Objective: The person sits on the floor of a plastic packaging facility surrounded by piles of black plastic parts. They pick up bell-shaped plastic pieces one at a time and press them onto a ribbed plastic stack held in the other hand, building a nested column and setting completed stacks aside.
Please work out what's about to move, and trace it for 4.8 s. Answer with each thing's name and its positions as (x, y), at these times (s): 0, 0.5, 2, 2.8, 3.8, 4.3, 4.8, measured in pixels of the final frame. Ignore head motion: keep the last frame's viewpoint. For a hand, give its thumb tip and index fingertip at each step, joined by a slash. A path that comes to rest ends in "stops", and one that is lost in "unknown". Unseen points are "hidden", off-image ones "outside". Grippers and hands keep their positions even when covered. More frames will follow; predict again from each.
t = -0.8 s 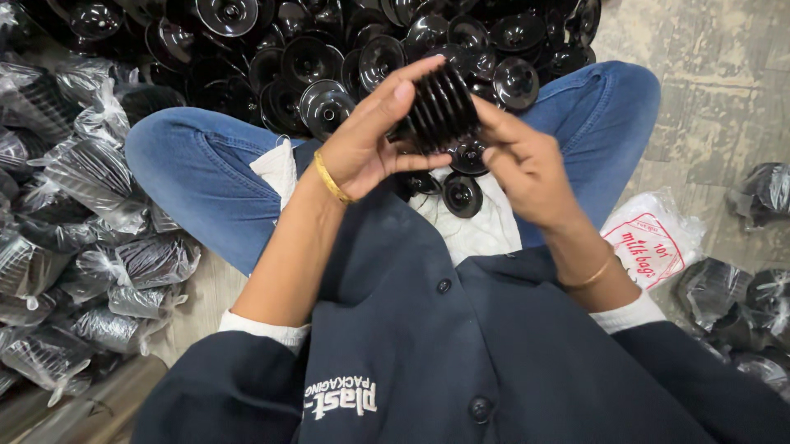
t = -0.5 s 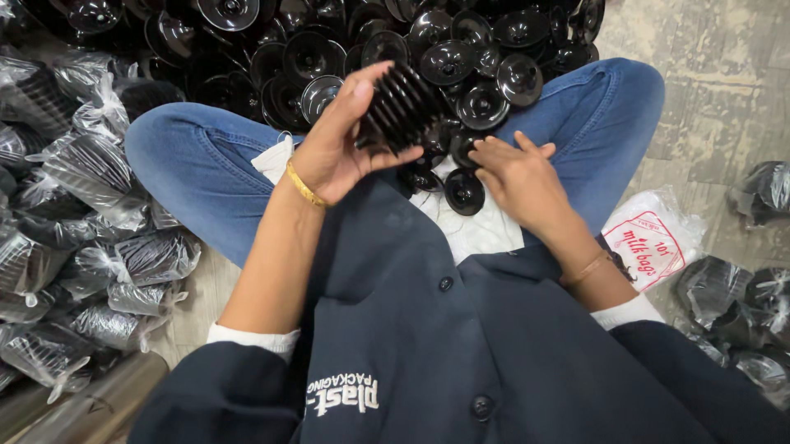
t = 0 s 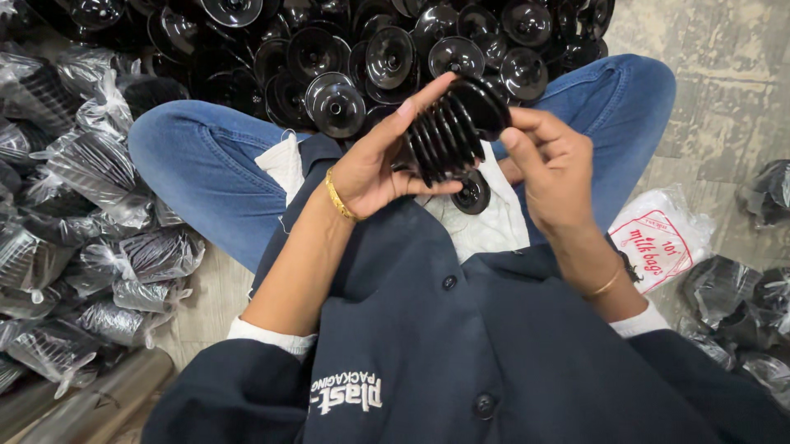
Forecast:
ribbed stack of black plastic pieces: (442, 141) (411, 111) (389, 145) (412, 139) (422, 137) (426, 137) (431, 130)
black bell-shaped plastic piece: hidden hidden (468, 81) (465, 99) hidden hidden hidden
left hand: (407, 102)/(447, 77) (362, 99)/(400, 69) (362, 114)/(396, 95) (394, 108)/(439, 68) (378, 90)/(436, 78) stops
right hand: (506, 132)/(499, 113) (478, 198)/(486, 166) (490, 98)/(490, 77) (490, 145)/(477, 105) (468, 160)/(475, 89) (458, 170)/(476, 88) (447, 178)/(486, 79)

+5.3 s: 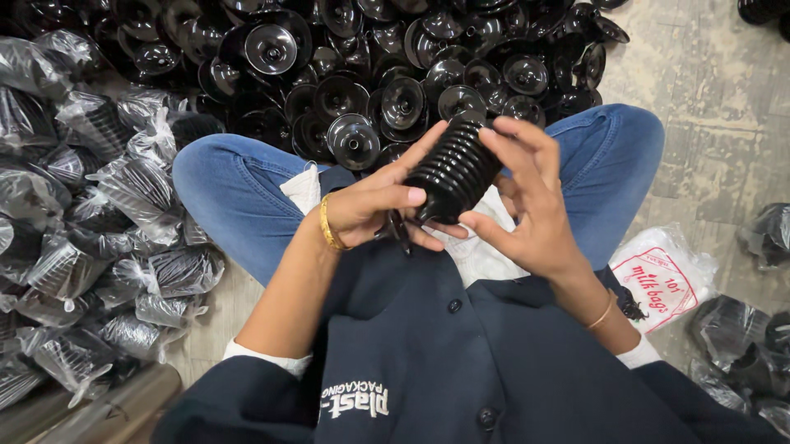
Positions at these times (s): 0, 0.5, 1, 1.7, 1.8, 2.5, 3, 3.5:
ribbed stack of black plastic pieces: (454, 169) (734, 118) (725, 49) outside stops
black bell-shaped plastic piece: (396, 231) (367, 154) (281, 124) (302, 109) (305, 107) (325, 93) (370, 103) (358, 85)
black bell-shaped plastic piece: hidden hidden hidden hidden (412, 105) (487, 75) (383, 80) (370, 82)
left hand: (421, 192)/(443, 128) (358, 95)/(370, 67) (241, 75)/(269, 69) (197, 62)/(193, 44) (208, 67)/(208, 61) (325, 91)/(321, 81) (359, 91)/(370, 61) (337, 77)/(355, 52)
right hand: (458, 216)/(485, 136) (679, 148)/(753, 129) (728, 31)/(764, 38) (414, 143)/(383, 111) (436, 119)/(415, 88) (477, 104)/(481, 72) (391, 78)/(387, 63) (396, 109)/(366, 80)

